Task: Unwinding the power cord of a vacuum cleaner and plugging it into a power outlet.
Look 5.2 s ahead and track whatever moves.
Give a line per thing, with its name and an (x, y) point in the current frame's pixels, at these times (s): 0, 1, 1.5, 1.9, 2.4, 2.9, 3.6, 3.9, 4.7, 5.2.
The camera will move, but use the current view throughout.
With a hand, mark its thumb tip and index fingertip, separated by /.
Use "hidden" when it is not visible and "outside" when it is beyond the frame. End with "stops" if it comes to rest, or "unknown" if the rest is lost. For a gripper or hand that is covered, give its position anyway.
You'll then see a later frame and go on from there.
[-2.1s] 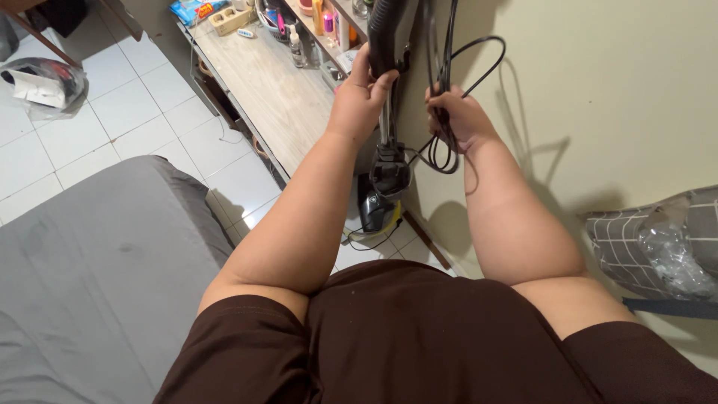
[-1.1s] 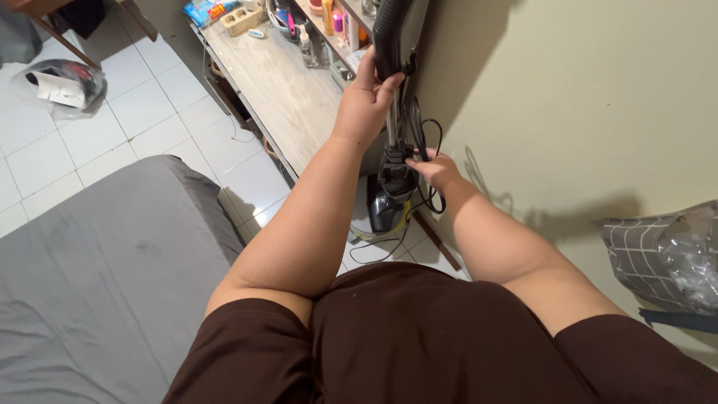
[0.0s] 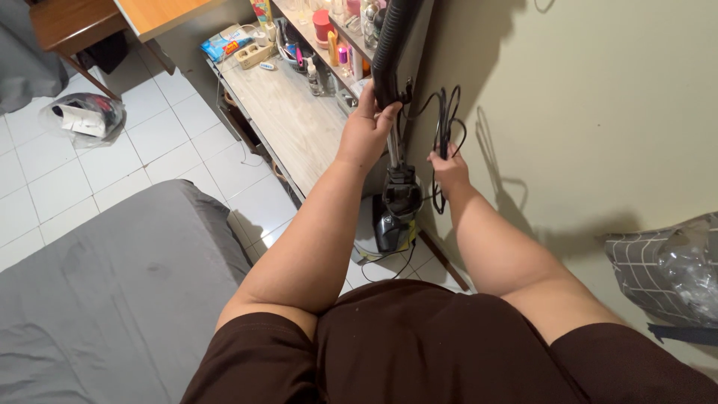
black stick vacuum cleaner: (401, 183) (395, 187) (394, 187) (392, 190) (384, 190) (382, 185) (386, 186) (389, 188) (421, 176) (439, 154)
black power cord with plug: (443, 146) (426, 112) (433, 88) (446, 73) (436, 144) (452, 180) (467, 167) (478, 147) (567, 138) (576, 150)
left hand: (396, 107)/(381, 77) (395, 106)/(380, 76) (395, 108)/(382, 77) (398, 111)/(384, 79) (382, 108)/(362, 79) (375, 104)/(353, 74) (381, 106)/(359, 74) (393, 108)/(373, 76) (446, 64)/(425, 42) (460, 28)/(434, 7)
right hand: (431, 154)/(433, 147) (403, 113)/(407, 87) (407, 96)/(416, 69) (417, 80)/(433, 43) (414, 168)/(419, 141) (449, 197)/(450, 186) (457, 176)/(463, 156) (468, 156)/(475, 136) (552, 140)/(567, 119) (560, 159)/(568, 142)

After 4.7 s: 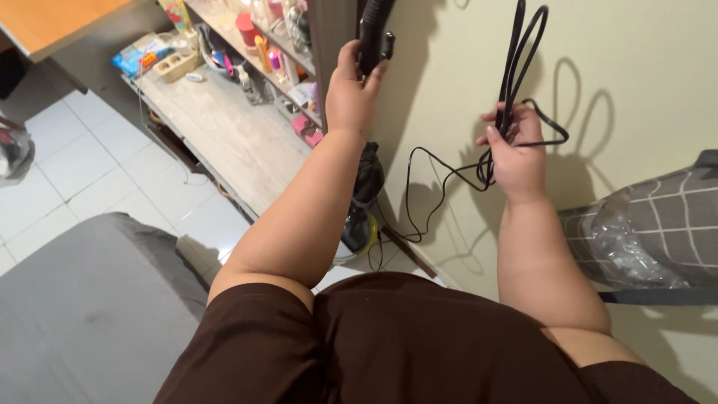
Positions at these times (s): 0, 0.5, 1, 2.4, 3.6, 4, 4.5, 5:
black stick vacuum cleaner: (369, 171) (378, 152) (380, 158) (382, 148) stops
black power cord with plug: (503, 123) (512, 134) (512, 146) (472, 154) (317, 163) (308, 155) (311, 166) (352, 184)
left hand: (386, 62)/(364, 42) (396, 27)/(369, 8) (417, 37)/(390, 15) (426, 239)/(415, 189) (241, 188)/(255, 177) (232, 180)/(240, 158) (291, 197)/(299, 174) (327, 213)/(326, 207)
right hand: (490, 127)/(501, 106) (499, 144)/(505, 127) (499, 154)/(505, 138) (471, 144)/(504, 108) (405, 156)/(396, 141) (395, 171)/(384, 158) (370, 182)/(362, 170) (393, 171)/(385, 168)

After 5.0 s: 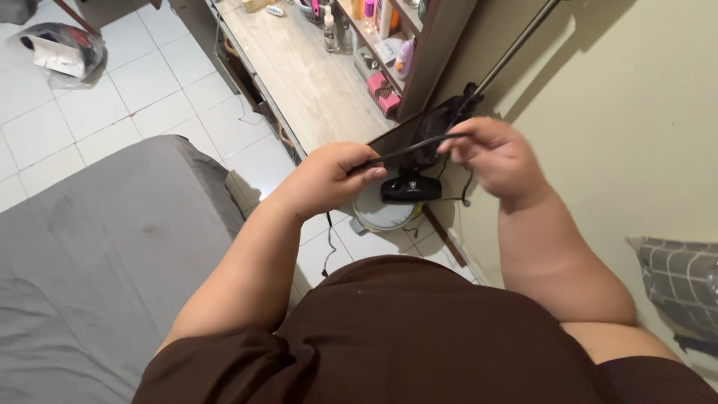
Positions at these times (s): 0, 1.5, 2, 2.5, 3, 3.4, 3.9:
black power cord with plug: (413, 147) (249, 71) outside outside outside outside outside
left hand: (381, 173)/(380, 165) (229, 84)/(225, 85) (215, 48)/(213, 53) outside outside outside outside
right hand: (461, 143)/(453, 137) (269, 72)/(260, 67) outside unknown

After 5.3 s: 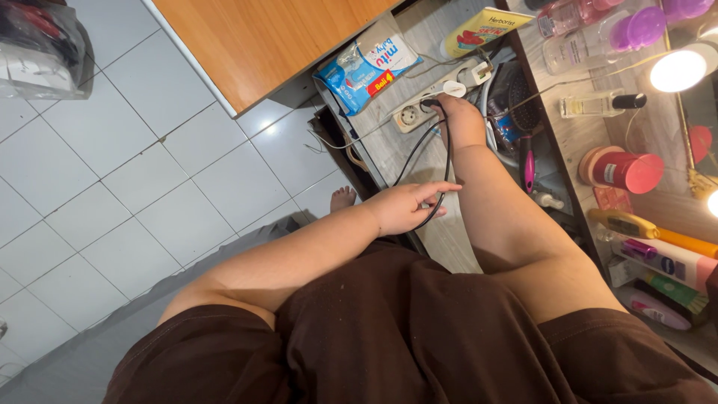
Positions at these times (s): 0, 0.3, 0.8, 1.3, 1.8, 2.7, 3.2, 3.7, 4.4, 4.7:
black power cord with plug: (448, 168) (445, 168) (438, 165) (421, 166) (431, 176) (438, 181) (441, 180) (436, 193) (463, 218) (467, 220)
left hand: (440, 213)/(461, 186) (437, 211)/(460, 185) (432, 212)/(451, 189) (415, 168)/(417, 128) (406, 169)/(410, 129) (415, 139)/(417, 107) (419, 143)/(420, 107) (415, 150)/(419, 113) (424, 212)/(429, 172) (455, 201)/(441, 167)
right hand: (436, 107)/(436, 98) (433, 107)/(433, 97) (438, 109)/(435, 99) (447, 120)/(438, 104) (448, 124)/(439, 107) (442, 123)/(437, 107) (446, 114)/(447, 100) (454, 177)/(454, 162) (476, 291)/(482, 270) (453, 349)/(458, 337)

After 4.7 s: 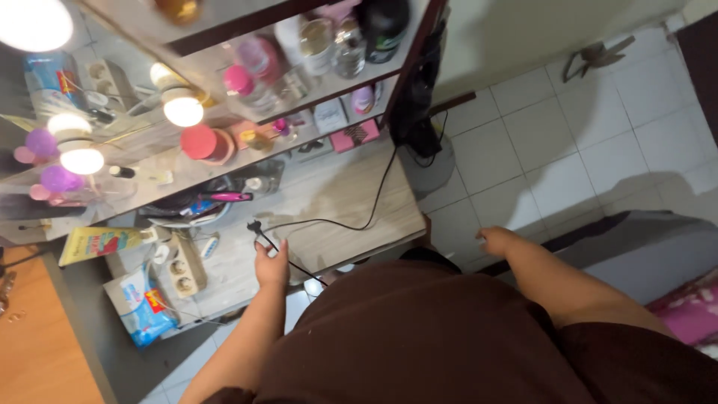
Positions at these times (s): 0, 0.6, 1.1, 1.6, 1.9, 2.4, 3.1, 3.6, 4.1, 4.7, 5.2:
black stick vacuum cleaner: (417, 95) (417, 95) (417, 95) (413, 43) (418, 33) (424, 29) (425, 69) stops
black power cord with plug: (320, 222) (326, 220) (335, 161) (334, 160) (331, 158) (333, 157) (328, 165) (306, 190) (277, 209) (272, 199) (269, 200)
left hand: (286, 240)/(260, 241) (316, 190)/(292, 188) (338, 160)/(324, 154) (343, 167)/(327, 161) (342, 168)/(327, 162) (343, 166)/(328, 160) (328, 170)/(318, 159) (310, 199)/(297, 181) (303, 226)/(302, 214) (316, 241)/(317, 236) (312, 239)/(313, 234)
right hand: (479, 247)/(472, 235) (476, 141)/(470, 135) (416, 92)/(419, 69) (400, 84)/(412, 80) (405, 76)/(417, 77) (411, 71)/(422, 79) (415, 168)/(411, 170) (321, 178)/(306, 165) (253, 193)/(236, 190) (232, 173)/(225, 177) (227, 170)/(219, 174)

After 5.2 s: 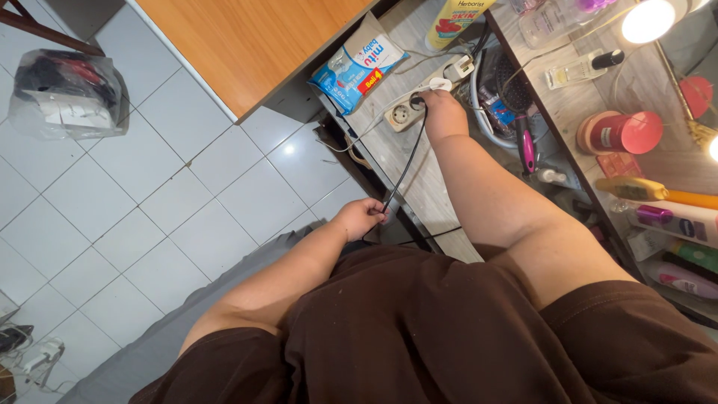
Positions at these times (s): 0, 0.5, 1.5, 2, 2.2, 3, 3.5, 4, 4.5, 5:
black power cord with plug: (409, 159) (409, 161) (414, 167) (465, 206) (447, 210) (479, 260) (503, 206) (481, 256) (524, 255) (507, 258)
left hand: (383, 216)/(386, 212) (388, 220)/(391, 217) (401, 208)/(404, 205) (431, 175)/(429, 170) (419, 153)/(413, 148) (447, 181)/(442, 204) (423, 123)/(436, 128) (432, 144)/(437, 155) (496, 203)/(464, 210) (566, 220)/(572, 202)
right hand: (430, 105)/(420, 95) (430, 109)/(419, 95) (420, 176)/(418, 171) (445, 243)/(446, 242) (476, 252)/(485, 241) (500, 257)/(519, 245) (493, 258)/(514, 247) (491, 260)/(510, 247) (521, 257)/(525, 247) (566, 278)/(572, 266)

